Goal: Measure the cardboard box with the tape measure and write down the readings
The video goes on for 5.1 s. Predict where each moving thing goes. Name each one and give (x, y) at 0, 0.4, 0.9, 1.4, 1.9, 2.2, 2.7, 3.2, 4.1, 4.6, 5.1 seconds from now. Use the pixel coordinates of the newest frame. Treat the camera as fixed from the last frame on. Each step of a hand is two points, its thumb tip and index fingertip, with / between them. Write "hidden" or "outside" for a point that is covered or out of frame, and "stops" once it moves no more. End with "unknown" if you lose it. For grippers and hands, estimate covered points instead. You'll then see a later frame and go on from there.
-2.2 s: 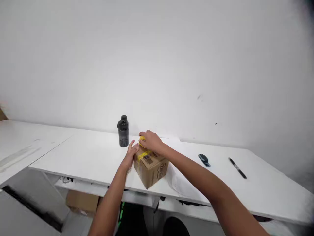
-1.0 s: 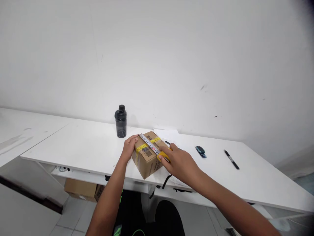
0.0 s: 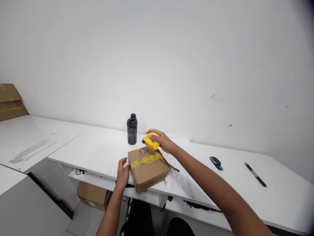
small cardboard box with yellow tape: (148, 168) (151, 173) (150, 173) (150, 173) (149, 168) (151, 168) (149, 173) (148, 166) (150, 140) stops
yellow tape measure: (152, 141) (143, 150) (136, 152) (135, 152) (173, 162) (176, 161) (139, 152) (164, 136) (183, 160) (181, 157) (181, 156)
slim black pen: (185, 154) (185, 154) (185, 154) (185, 154) (185, 154) (185, 154) (185, 154) (185, 154) (185, 154) (192, 155) (205, 162)
left hand: (129, 162)/(126, 158) (140, 169)/(129, 158) (136, 162)/(131, 153) (136, 163)/(131, 154) (135, 162)/(133, 154) (135, 161)/(133, 154) (134, 161)/(132, 154) (135, 161)/(134, 153) (176, 153)/(175, 145) (176, 157)/(171, 147) (177, 160)/(172, 147)
right hand: (149, 136)/(146, 134) (141, 146)/(139, 142) (134, 155)/(131, 150) (134, 156)/(131, 151) (173, 164)/(169, 159) (174, 164)/(170, 159) (137, 156)/(134, 149) (161, 136)/(162, 124) (196, 152)/(195, 150) (200, 154)/(199, 151) (193, 156)/(192, 162)

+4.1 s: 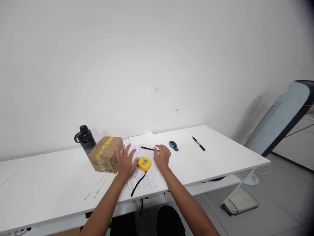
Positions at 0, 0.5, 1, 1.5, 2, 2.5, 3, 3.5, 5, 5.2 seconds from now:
slim black pen: (149, 149) (155, 152) (165, 156) (162, 156) (155, 154) (153, 154) (162, 158) (162, 154) stops
left hand: (137, 159)/(135, 151) (140, 162)/(135, 153) (141, 164)/(135, 152) (142, 166)/(135, 151) (143, 165)/(136, 152) (143, 166)/(137, 153) (143, 166)/(138, 154) (142, 166)/(140, 157) (139, 163)/(140, 162) (139, 163)/(140, 162)
right hand: (155, 150)/(155, 147) (160, 149)/(159, 146) (154, 154)/(155, 160) (151, 156)/(155, 162) (159, 152)/(156, 145) (155, 154)/(153, 146) (153, 152)/(153, 153) (155, 152)/(156, 159) stops

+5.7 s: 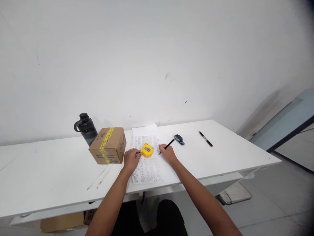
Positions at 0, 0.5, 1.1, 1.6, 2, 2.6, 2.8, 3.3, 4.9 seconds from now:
small cardboard box with yellow tape: (108, 146) (108, 146) (108, 146) (108, 146) (108, 146) (108, 146) (108, 146) (108, 146) (118, 155)
yellow tape measure: (147, 150) (145, 150) (145, 150) (144, 152) (149, 158) (149, 157) (147, 155) (147, 154) (152, 154)
slim black pen: (167, 146) (168, 147) (168, 146) (168, 147) (160, 146) (155, 148) (157, 149) stops
left hand: (140, 154)/(141, 153) (139, 153)/(138, 154) (140, 154)/(139, 149) (142, 153)/(138, 146) (141, 153)/(143, 154) (139, 155)/(144, 150) (137, 153)/(143, 149) (139, 153)/(143, 149) (99, 148)/(97, 144)
right hand: (159, 146)/(162, 153) (159, 145)/(162, 153) (160, 145)/(164, 152) (161, 143)/(161, 151) (163, 145)/(163, 138) (159, 143)/(159, 149) (152, 151)/(153, 154) (151, 152)/(150, 147) (148, 158)/(151, 146)

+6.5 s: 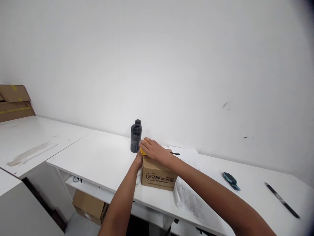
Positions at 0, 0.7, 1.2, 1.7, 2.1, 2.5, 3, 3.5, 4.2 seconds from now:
yellow tape measure: (144, 149) (149, 152) (156, 151) (175, 149) (175, 147) (175, 148) (176, 148) (180, 152) (181, 154)
right hand: (147, 149)/(138, 146) (153, 153)/(146, 150) (159, 153)/(151, 149) (186, 151)/(172, 148) (184, 151)/(172, 149) (183, 152)/(173, 150) (185, 152)/(172, 147) (191, 157)/(176, 148) (191, 161)/(176, 150)

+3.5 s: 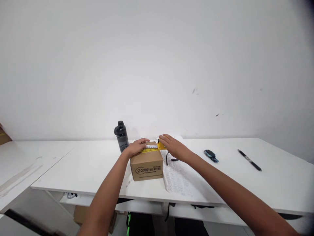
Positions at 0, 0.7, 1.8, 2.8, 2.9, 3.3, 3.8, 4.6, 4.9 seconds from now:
small cardboard box with yellow tape: (146, 163) (144, 162) (133, 163) stops
yellow tape measure: (162, 144) (162, 146) (153, 148) (150, 147) (150, 147) (148, 160) (133, 186) (133, 174) (142, 172)
left hand: (146, 146)/(149, 143) (148, 145)/(143, 149) (117, 146)/(112, 149) (121, 151)/(120, 158) (122, 151)/(118, 160) (120, 138)/(115, 145) (140, 135)/(136, 139) (142, 141)/(137, 146) (141, 140)/(137, 146)
right hand: (172, 146)/(157, 141) (172, 149)/(157, 143) (162, 151)/(150, 144) (161, 149)/(147, 145) (160, 148)/(146, 145) (152, 165)/(143, 161) (132, 192)/(126, 182) (132, 178)/(129, 169) (139, 175)/(137, 165)

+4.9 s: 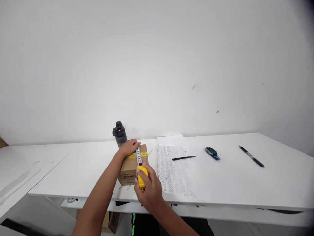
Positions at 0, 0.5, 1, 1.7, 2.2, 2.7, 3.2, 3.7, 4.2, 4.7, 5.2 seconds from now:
small cardboard box with yellow tape: (133, 165) (132, 166) (131, 168) (123, 165) (129, 168) (136, 172) (143, 176) (151, 176) (151, 177) (152, 171) (153, 171)
yellow tape measure: (142, 177) (142, 169) (141, 153) (135, 150) (112, 157) (126, 159) (125, 153) (140, 148) (142, 152) (168, 167) (172, 170)
left hand: (141, 142)/(136, 147) (140, 141)/(136, 148) (140, 141)/(137, 148) (120, 140)/(118, 146) unknown
right hand: (140, 180)/(137, 170) (139, 172)/(135, 162) (139, 158)/(136, 148) (131, 151)/(135, 143) (108, 157)/(111, 148) (121, 164)/(121, 154) (125, 160)/(121, 154) (138, 150)/(140, 145) (141, 155)/(142, 150) (165, 168)/(165, 159) (169, 171)/(168, 160)

